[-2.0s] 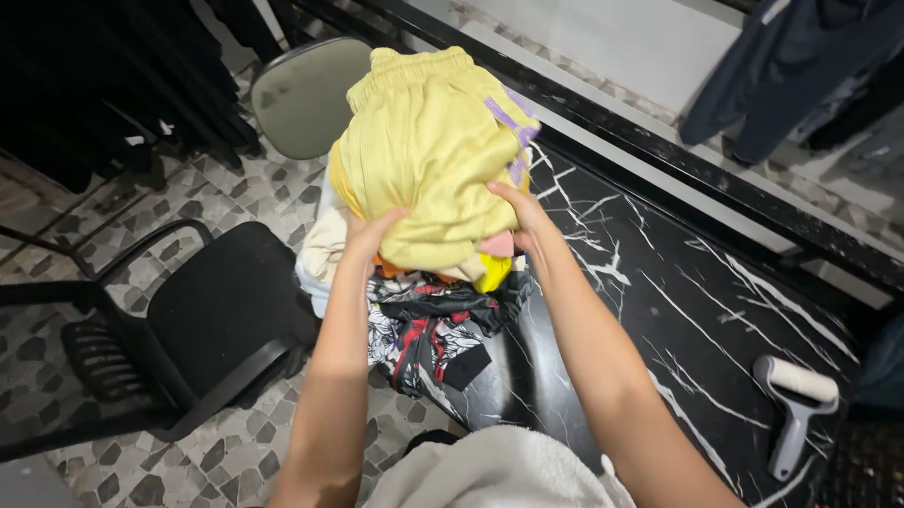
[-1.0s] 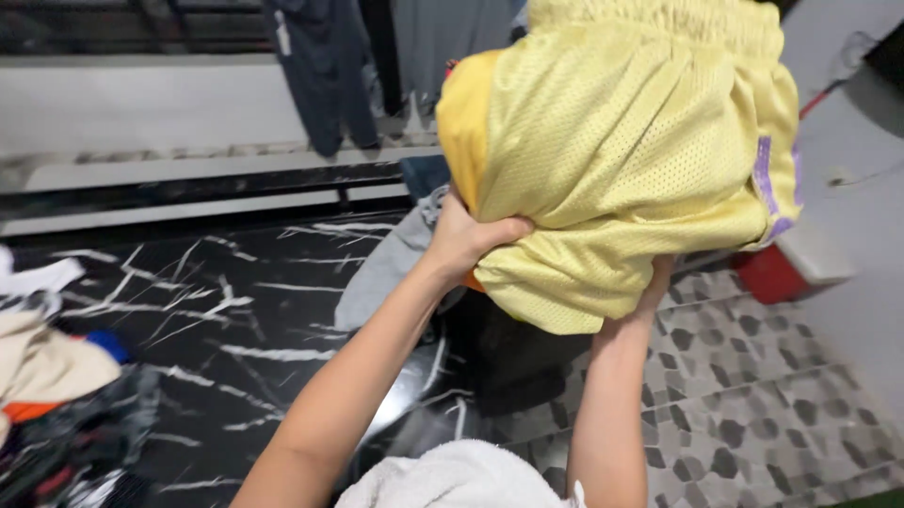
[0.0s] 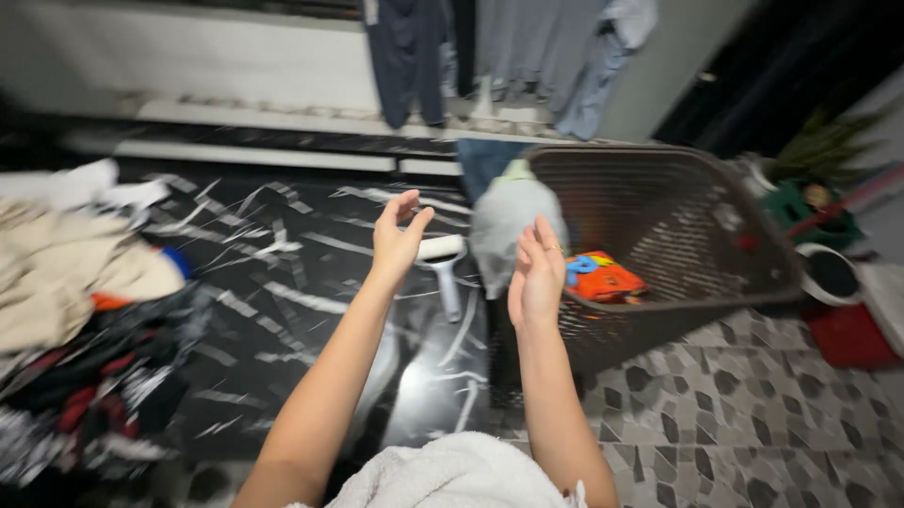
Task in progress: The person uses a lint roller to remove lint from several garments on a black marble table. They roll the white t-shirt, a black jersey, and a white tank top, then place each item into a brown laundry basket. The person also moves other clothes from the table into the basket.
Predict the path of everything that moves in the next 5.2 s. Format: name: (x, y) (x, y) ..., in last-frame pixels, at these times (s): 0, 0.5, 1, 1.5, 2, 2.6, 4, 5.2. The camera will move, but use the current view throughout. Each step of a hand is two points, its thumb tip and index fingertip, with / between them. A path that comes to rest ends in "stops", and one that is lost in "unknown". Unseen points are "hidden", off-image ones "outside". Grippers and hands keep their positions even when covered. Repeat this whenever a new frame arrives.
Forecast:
clothes bundle with cream garment and dark patterned jersey: (82, 310) (82, 310) (162, 298) (171, 291) (353, 232) (625, 261) (613, 256) (628, 250)
left hand: (428, 213)/(416, 193) (64, 267)/(29, 269) (56, 300)/outside (110, 307)/(127, 293) (294, 243)/(312, 221) (633, 190)/(603, 192) (644, 224)/(633, 181) (598, 303)/(575, 253)
right hand: (524, 241)/(536, 219) (200, 248)/(246, 230) (147, 268)/(238, 247) (234, 269)/(228, 280) (435, 244)/(425, 222) (726, 271)/(696, 242) (696, 226)/(704, 212) (607, 261)/(609, 238)

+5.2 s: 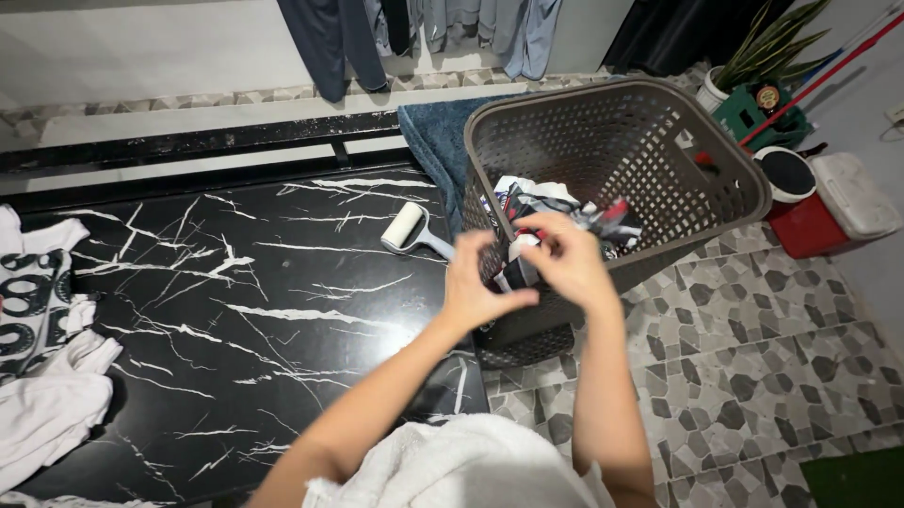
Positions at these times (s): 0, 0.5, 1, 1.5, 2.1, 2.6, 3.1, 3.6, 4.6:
clothes bundle with cream garment and dark patterned jersey: (544, 233) (562, 213) (513, 208) hidden hidden hidden hidden hidden hidden
white and skull-print clothes bundle: (45, 339) (45, 339) (45, 339) (45, 339) (172, 336) (248, 276) (629, 133) (624, 203) (619, 205)
left hand: (528, 288)/(497, 240) (549, 211)/(577, 176) (286, 243)/(253, 211) outside (35, 355)/(27, 399) (143, 309)/(118, 291) (588, 157)/(548, 105) (610, 178)/(608, 161) (300, 269)/(272, 238)
right hand: (527, 246)/(526, 220) (592, 204)/(617, 187) (307, 237)/(318, 190) (93, 306)/(133, 239) (106, 336)/(125, 327) (209, 309)/(213, 308) (629, 201)/(610, 173) (591, 235)/(597, 209) (413, 267)/(428, 225)

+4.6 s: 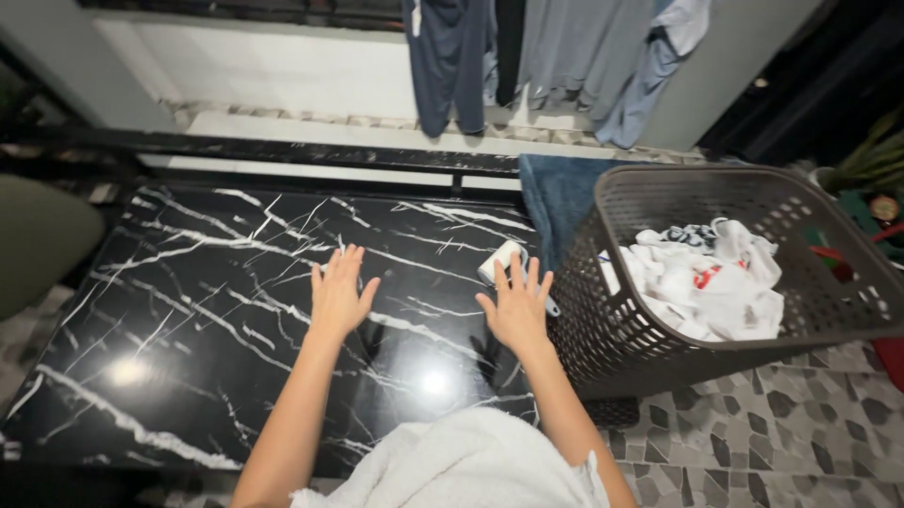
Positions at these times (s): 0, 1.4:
left hand: (375, 279)/(357, 247) (297, 278)/(343, 256)
right hand: (479, 297)/(499, 260) (571, 282)/(520, 267)

